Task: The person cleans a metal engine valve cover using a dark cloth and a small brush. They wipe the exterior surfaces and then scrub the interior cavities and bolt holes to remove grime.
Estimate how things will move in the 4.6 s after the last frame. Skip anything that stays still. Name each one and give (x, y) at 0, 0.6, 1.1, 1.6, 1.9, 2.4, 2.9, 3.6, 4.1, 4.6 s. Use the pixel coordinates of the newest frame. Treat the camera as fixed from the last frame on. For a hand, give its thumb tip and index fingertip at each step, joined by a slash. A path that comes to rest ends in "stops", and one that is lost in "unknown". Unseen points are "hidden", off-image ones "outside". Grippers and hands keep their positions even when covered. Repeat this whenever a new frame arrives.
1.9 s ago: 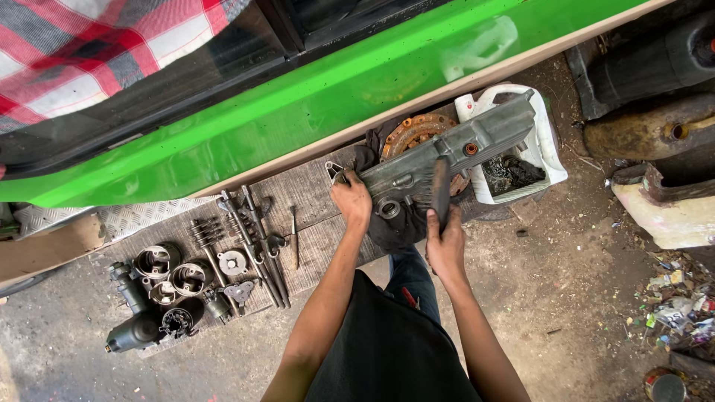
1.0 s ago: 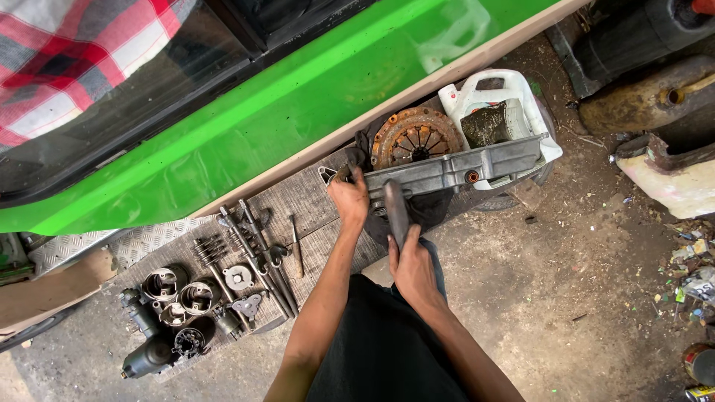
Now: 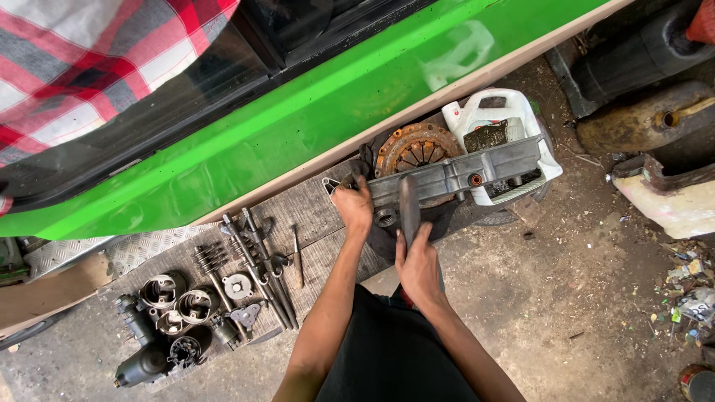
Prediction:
grey metal valve cover: (454, 175) (448, 168) (450, 170) (447, 164) (447, 164) (451, 165) (447, 166) (448, 167) (449, 168) (444, 160)
wooden-handled wire brush: (410, 216) (430, 197) (415, 203) (414, 201) (408, 219) (413, 220) (416, 226) (412, 204) (415, 230) (404, 206)
left hand: (360, 175)/(360, 182) (352, 171)/(354, 191) (353, 173)/(355, 184) (352, 173)/(350, 190) (354, 171)/(354, 192) (356, 170)/(354, 190) (351, 171)/(353, 182) (352, 174)/(354, 192) (352, 169)/(354, 193) (333, 174)/(338, 165)
right hand: (404, 223)/(421, 214) (417, 215)/(437, 207) (412, 217)/(425, 208) (406, 221)/(423, 215) (405, 229)/(421, 220) (406, 240)/(424, 232) (406, 228)/(424, 221) (400, 214)/(416, 209) (406, 233)/(424, 223) (404, 219)/(414, 203)

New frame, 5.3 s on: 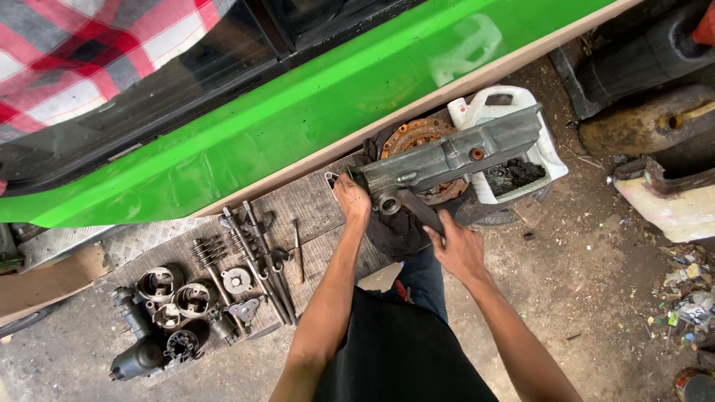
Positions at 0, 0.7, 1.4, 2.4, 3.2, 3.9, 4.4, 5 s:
wooden-handled wire brush: (427, 217) (419, 201) (397, 195) (425, 200) (403, 194) (436, 201) (437, 199) (467, 175)
right hand: (421, 219)/(429, 206) (413, 214)/(425, 195) (408, 209)/(417, 192) (421, 209)/(430, 185) (421, 213)/(422, 195) (463, 213)/(452, 197) (444, 203)/(448, 194) (469, 188)/(468, 174)

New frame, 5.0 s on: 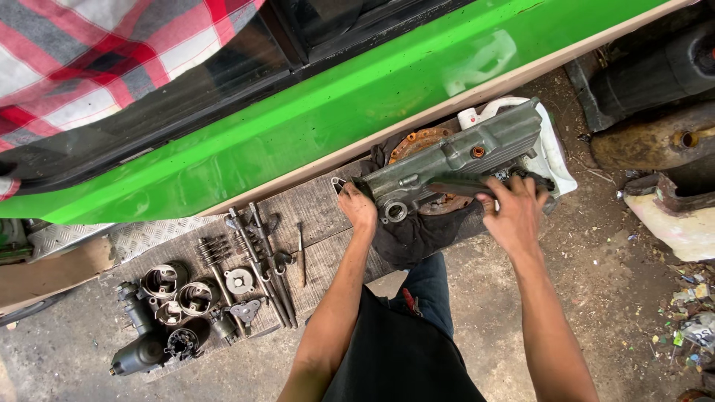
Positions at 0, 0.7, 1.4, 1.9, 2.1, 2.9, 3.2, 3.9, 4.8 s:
wooden-handled wire brush: (471, 188) (464, 184) (463, 195) (432, 209) (434, 206) (466, 209) (455, 204) (468, 199) (426, 206)
right hand: (473, 200)/(473, 186) (469, 196)/(469, 178) (466, 201)/(470, 185) (442, 214)/(446, 196) (448, 215)/(448, 196) (470, 217)/(472, 200) (461, 212)/(464, 197) (472, 205)/(472, 186) (440, 215)/(449, 198)

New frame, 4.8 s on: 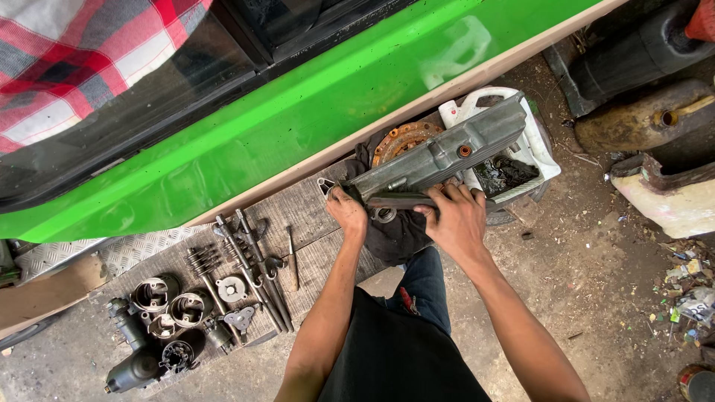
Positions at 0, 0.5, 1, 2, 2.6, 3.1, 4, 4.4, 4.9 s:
wooden-handled wire brush: (412, 200) (415, 200) (439, 195) (418, 171) (402, 172) (402, 176) (407, 167) (397, 165) (439, 155)
left hand: (338, 187)/(347, 193) (339, 186)/(348, 194) (336, 189)/(342, 190) (336, 202)/(344, 200) (339, 192)/(340, 195) (339, 191)/(338, 193) (332, 197)/(331, 191) (334, 193)/(332, 185) (334, 189)/(331, 182)
right hand: (426, 207)/(435, 190) (437, 205)/(436, 189) (452, 200)/(452, 181) (423, 171)/(422, 158) (413, 174)/(414, 158) (411, 173)/(414, 159) (418, 167)/(419, 152) (408, 163)/(411, 148) (452, 175)/(453, 170)

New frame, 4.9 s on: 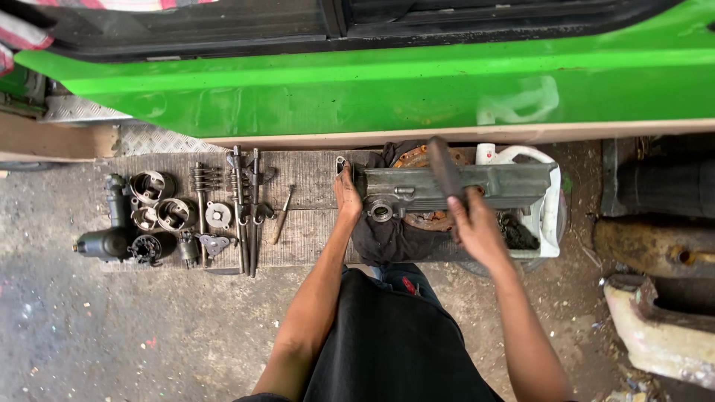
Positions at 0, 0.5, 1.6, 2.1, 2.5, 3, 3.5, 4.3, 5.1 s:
grey metal valve cover: (458, 186) (452, 185) (454, 198) (454, 192) (459, 180) (446, 176) (433, 181) (427, 179) (434, 181)
wooden-handled wire brush: (449, 181) (372, 211) (369, 207) (379, 212) (374, 238) (383, 226) (377, 226) stops
left hand: (345, 171)/(346, 164) (343, 171)/(344, 168) (350, 172)/(356, 171) (342, 179)/(346, 182) (354, 171)/(360, 176) (344, 171)/(368, 179) (334, 183)/(350, 184) (322, 173)/(341, 187) (337, 174)/(343, 184)
right hand: (451, 203)/(456, 201) (369, 218)/(389, 213) (358, 216)/(374, 217) (358, 230)/(378, 231) (366, 244)/(387, 239) (376, 244)/(396, 238) (373, 247)/(387, 237) (374, 236)/(386, 228) (362, 249)/(370, 245)

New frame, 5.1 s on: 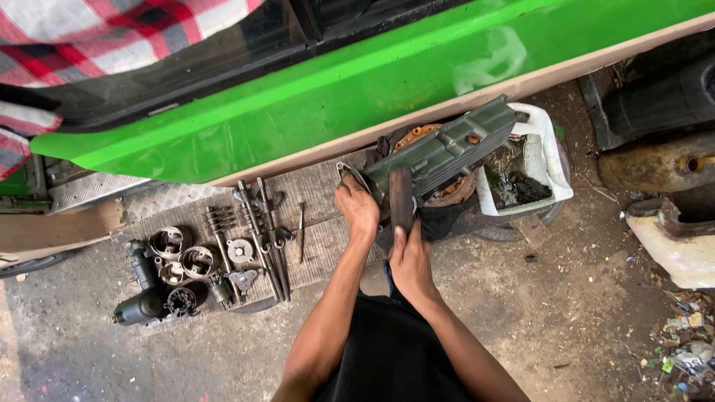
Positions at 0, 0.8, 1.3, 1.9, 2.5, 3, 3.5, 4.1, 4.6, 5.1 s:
grey metal valve cover: (441, 154) (452, 158) (459, 155) (485, 170) (475, 166) (475, 163) (470, 172) (453, 175) (433, 165) (431, 169)
wooden-handled wire brush: (401, 207) (441, 202) (463, 207) (439, 180) (430, 211) (428, 178) (421, 211) (518, 179) (554, 138) (526, 119)
left hand: (348, 175)/(354, 184) (359, 175)/(365, 185) (361, 173)/(364, 183) (396, 176)/(401, 185) (384, 172)/(383, 169) (383, 168)/(385, 183) (381, 172)/(386, 182) (364, 171)/(375, 193) (324, 183)/(332, 189) (321, 196)/(319, 199)
right hand: (394, 238)/(399, 233) (457, 206)/(450, 197) (480, 207)/(471, 201) (444, 210)/(439, 211) (434, 231)/(449, 214) (435, 224)/(444, 205) (431, 221)/(442, 211) (518, 193)/(507, 186) (537, 138)/(539, 131) (516, 123)/(511, 120)

